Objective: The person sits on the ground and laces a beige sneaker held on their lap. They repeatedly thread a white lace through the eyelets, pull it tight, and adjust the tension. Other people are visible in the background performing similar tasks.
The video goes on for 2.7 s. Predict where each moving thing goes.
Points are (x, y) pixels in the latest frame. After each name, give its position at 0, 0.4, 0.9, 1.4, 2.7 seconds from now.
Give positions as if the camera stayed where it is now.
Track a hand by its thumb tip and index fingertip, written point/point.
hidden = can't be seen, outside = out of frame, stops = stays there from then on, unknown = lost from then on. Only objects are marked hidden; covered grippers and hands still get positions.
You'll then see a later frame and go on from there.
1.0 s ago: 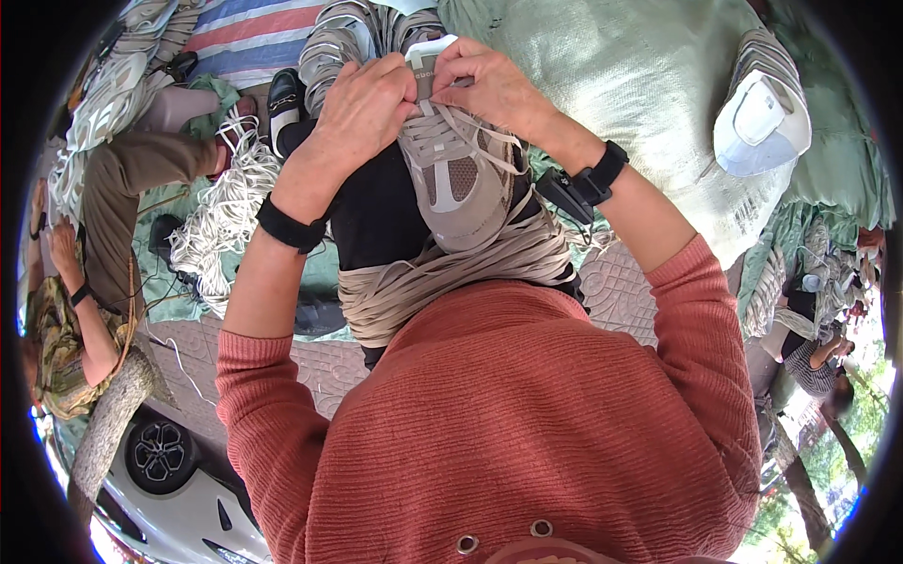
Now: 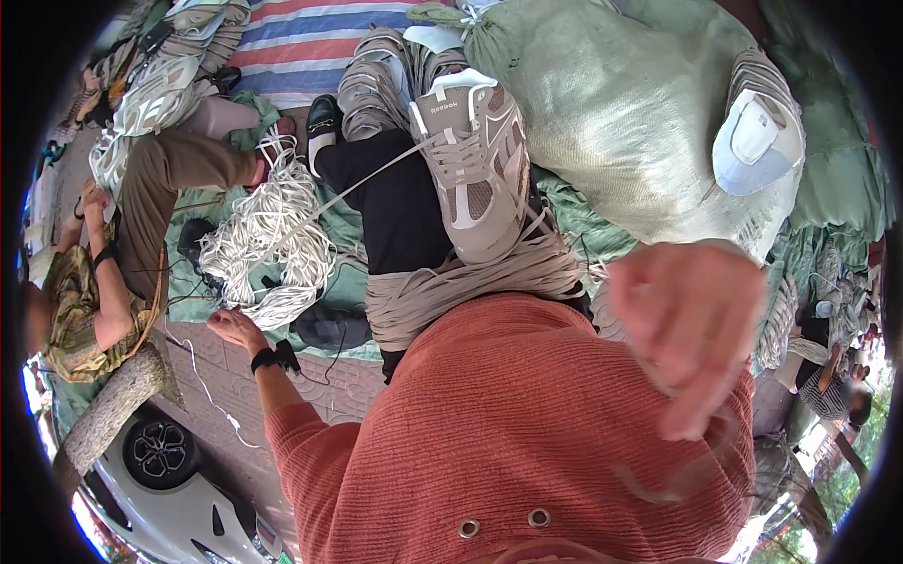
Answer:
left hand: (219, 312)/(221, 308) (222, 279)/(222, 278) (378, 147)/(386, 138) (411, 138)/(405, 133) (419, 146)/(415, 147)
right hand: (679, 413)/(664, 410) (775, 155)/(761, 142) (601, 61)/(586, 55) (439, 121)/(439, 121) (436, 138)/(428, 129)

